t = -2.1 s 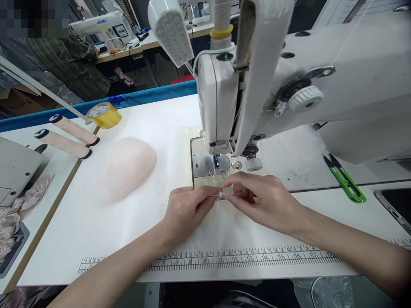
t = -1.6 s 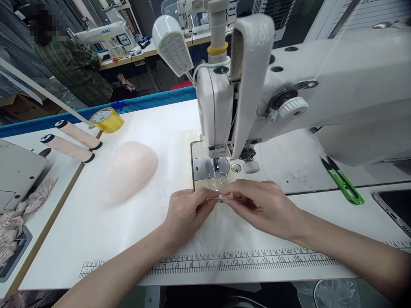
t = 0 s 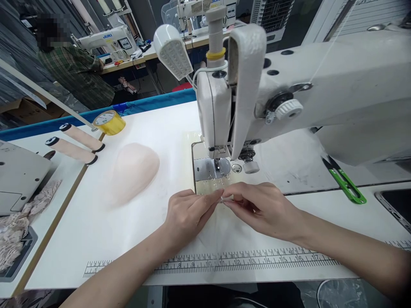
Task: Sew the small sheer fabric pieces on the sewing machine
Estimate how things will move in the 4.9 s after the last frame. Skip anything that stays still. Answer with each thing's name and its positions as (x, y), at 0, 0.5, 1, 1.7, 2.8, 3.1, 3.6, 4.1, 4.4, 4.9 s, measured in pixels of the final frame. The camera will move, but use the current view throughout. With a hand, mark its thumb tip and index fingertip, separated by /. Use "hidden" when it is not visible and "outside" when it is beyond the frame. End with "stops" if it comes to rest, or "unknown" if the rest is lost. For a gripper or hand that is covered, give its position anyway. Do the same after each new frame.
sheer pale mesh fabric piece: (222, 204) (221, 205) (222, 204) (223, 209) (230, 299) (222, 203) (224, 198) (224, 194) (224, 192) (226, 191)
left hand: (214, 197)/(222, 193) (214, 198)/(222, 192) (213, 198)/(221, 193) (218, 202)/(218, 202) (228, 242)/(226, 249) (216, 199)/(215, 189) (219, 206)/(224, 196) (218, 203)/(223, 192) stops
right hand: (231, 201)/(225, 199) (232, 200)/(226, 197) (230, 202)/(223, 194) (232, 198)/(227, 200) (243, 249)/(244, 257) (222, 188)/(221, 192) (223, 178)/(223, 178) (224, 187)/(222, 175) (230, 179)/(229, 169) (231, 175)/(231, 166)

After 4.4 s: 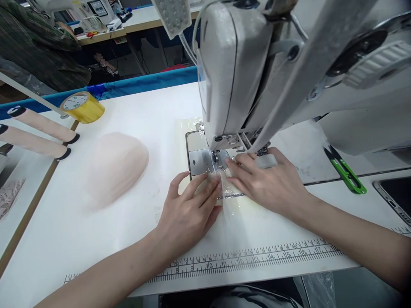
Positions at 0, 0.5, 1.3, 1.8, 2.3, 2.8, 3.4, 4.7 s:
sheer pale mesh fabric piece: (225, 188) (227, 187) (226, 181) (226, 180) (225, 177) (226, 176) (225, 185) (226, 182)
left hand: (218, 200)/(225, 186) (220, 199)/(227, 186) (226, 196)/(225, 174) (227, 193)/(225, 171) (225, 192)/(224, 170) (223, 191)/(223, 166) (213, 201)/(214, 204) (216, 201)/(227, 191)
right hand: (231, 173)/(230, 162) (233, 169)/(231, 158) (239, 171)/(230, 165) (240, 170)/(235, 169) (240, 168)/(228, 158) (243, 165)/(231, 157) (249, 185)/(247, 196) (244, 184)/(231, 188)

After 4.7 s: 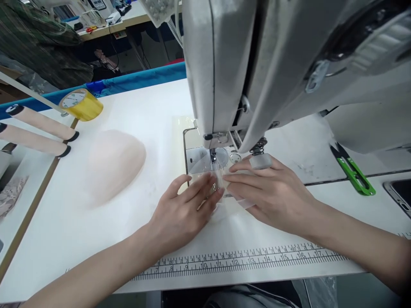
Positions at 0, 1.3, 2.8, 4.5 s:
sheer pale mesh fabric piece: (222, 181) (216, 168) (218, 169) (216, 163)
left hand: (211, 201)/(223, 190) (198, 168)/(208, 172) (209, 178)/(220, 167) (206, 171)/(216, 162)
right hand: (240, 183)/(227, 187) (231, 167)/(223, 168) (230, 168)/(223, 171) unknown

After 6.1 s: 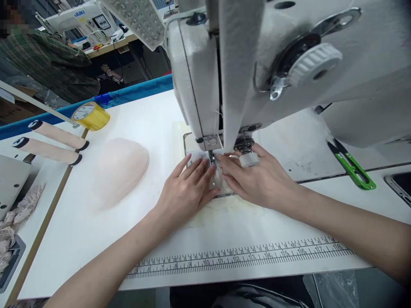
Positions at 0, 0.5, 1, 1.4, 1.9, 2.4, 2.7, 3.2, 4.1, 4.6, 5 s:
sheer pale mesh fabric piece: (217, 169) (217, 170) (215, 171) (216, 176) (216, 172) (216, 171) (216, 167) (215, 165) (213, 165) (212, 163) (212, 162)
left hand: (218, 189)/(216, 167) (220, 188)/(216, 166) (220, 193)/(216, 169) (210, 190)/(216, 186) (210, 193)/(217, 178) (211, 190)/(215, 176) (210, 187)/(215, 173) (209, 187)/(215, 174) (214, 189)/(214, 169) (214, 188)/(212, 168) (212, 180)/(211, 160)
right hand: (225, 171)/(224, 169) (226, 169)/(223, 167) (226, 172)/(220, 170) (224, 203)/(220, 177) (228, 185)/(223, 189) (228, 183)/(222, 188) (230, 178)/(221, 183) (228, 178)/(219, 179) (230, 170)/(218, 170) (233, 168)/(217, 168) (237, 165)/(218, 166)

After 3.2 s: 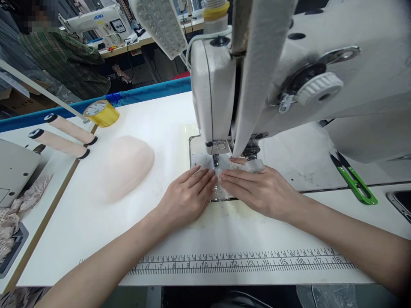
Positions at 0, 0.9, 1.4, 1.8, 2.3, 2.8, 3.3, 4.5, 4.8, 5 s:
sheer pale mesh fabric piece: (219, 169) (217, 169) (216, 167) (216, 165) (211, 164) (219, 184) (217, 185) (219, 198) stops
left hand: (212, 190)/(218, 177) (216, 191)/(217, 172) (217, 190)/(216, 171) (215, 183)/(215, 163) (216, 194)/(210, 178) (208, 187)/(199, 179) (206, 183)/(205, 186) (213, 191)/(219, 192) stops
right hand: (232, 181)/(222, 182) (234, 174)/(221, 173) (237, 172)/(221, 171) (240, 170)/(222, 170) (238, 175)/(218, 173) (242, 187)/(245, 206) (225, 190)/(215, 173) (225, 191)/(223, 187) (227, 192)/(225, 190) (228, 192)/(226, 191)

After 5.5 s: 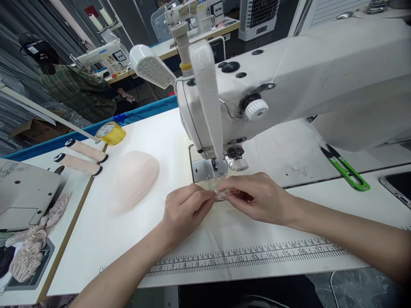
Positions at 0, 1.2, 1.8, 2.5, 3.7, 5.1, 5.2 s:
sheer pale mesh fabric piece: (220, 201) (221, 206) (227, 212) (226, 190) (222, 182) (221, 177) (222, 176)
left hand: (211, 195)/(216, 198) (213, 197)/(221, 191) (227, 206)/(227, 210) (223, 200)/(226, 187) (216, 191)/(221, 178) stops
right hand: (227, 192)/(221, 194) (238, 214)/(229, 212) (232, 199)/(234, 208) (224, 175)/(224, 175) (226, 177)/(228, 174) (228, 184)/(228, 181) (230, 190)/(231, 189)

